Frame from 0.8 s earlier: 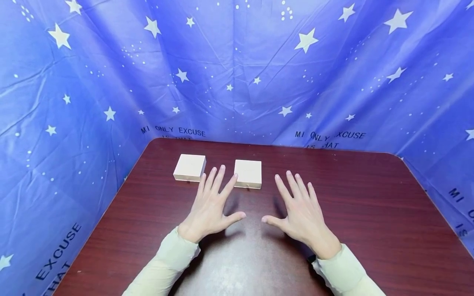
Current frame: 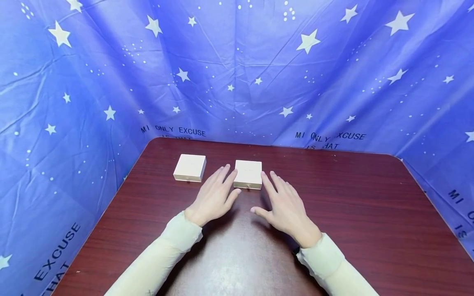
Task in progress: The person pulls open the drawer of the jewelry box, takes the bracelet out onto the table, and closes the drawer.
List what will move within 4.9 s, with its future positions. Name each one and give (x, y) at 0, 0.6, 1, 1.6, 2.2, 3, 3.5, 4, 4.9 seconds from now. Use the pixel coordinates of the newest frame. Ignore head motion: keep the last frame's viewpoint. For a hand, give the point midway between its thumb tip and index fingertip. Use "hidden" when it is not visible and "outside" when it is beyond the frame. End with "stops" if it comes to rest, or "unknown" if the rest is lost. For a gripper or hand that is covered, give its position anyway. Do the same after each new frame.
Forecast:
left hand: (243, 180) (246, 171) (248, 168) (248, 166) (248, 169) (248, 170) (248, 171) (245, 173) (241, 175)
right hand: (263, 193) (263, 185) (262, 183) (262, 185) (267, 188) stops

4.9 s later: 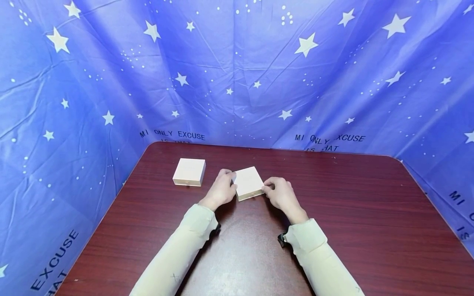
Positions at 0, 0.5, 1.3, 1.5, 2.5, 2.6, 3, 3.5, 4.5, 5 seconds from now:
cream jewelry box with sliding drawer: (248, 183) (247, 186) (247, 189) (248, 189) (252, 192) (252, 192) stops
left hand: (241, 179) (241, 186) (242, 190) (241, 191) (246, 196) (247, 196) (248, 197) (248, 195) (249, 196) (251, 193)

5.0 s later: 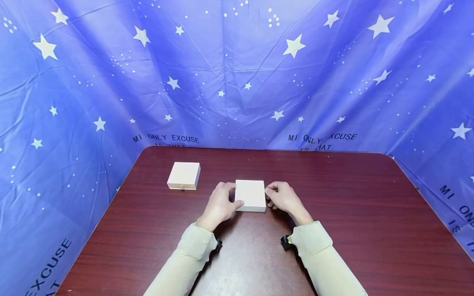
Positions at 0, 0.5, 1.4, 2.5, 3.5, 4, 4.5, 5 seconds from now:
right hand: (272, 191) (273, 195) (274, 197) (275, 197) stops

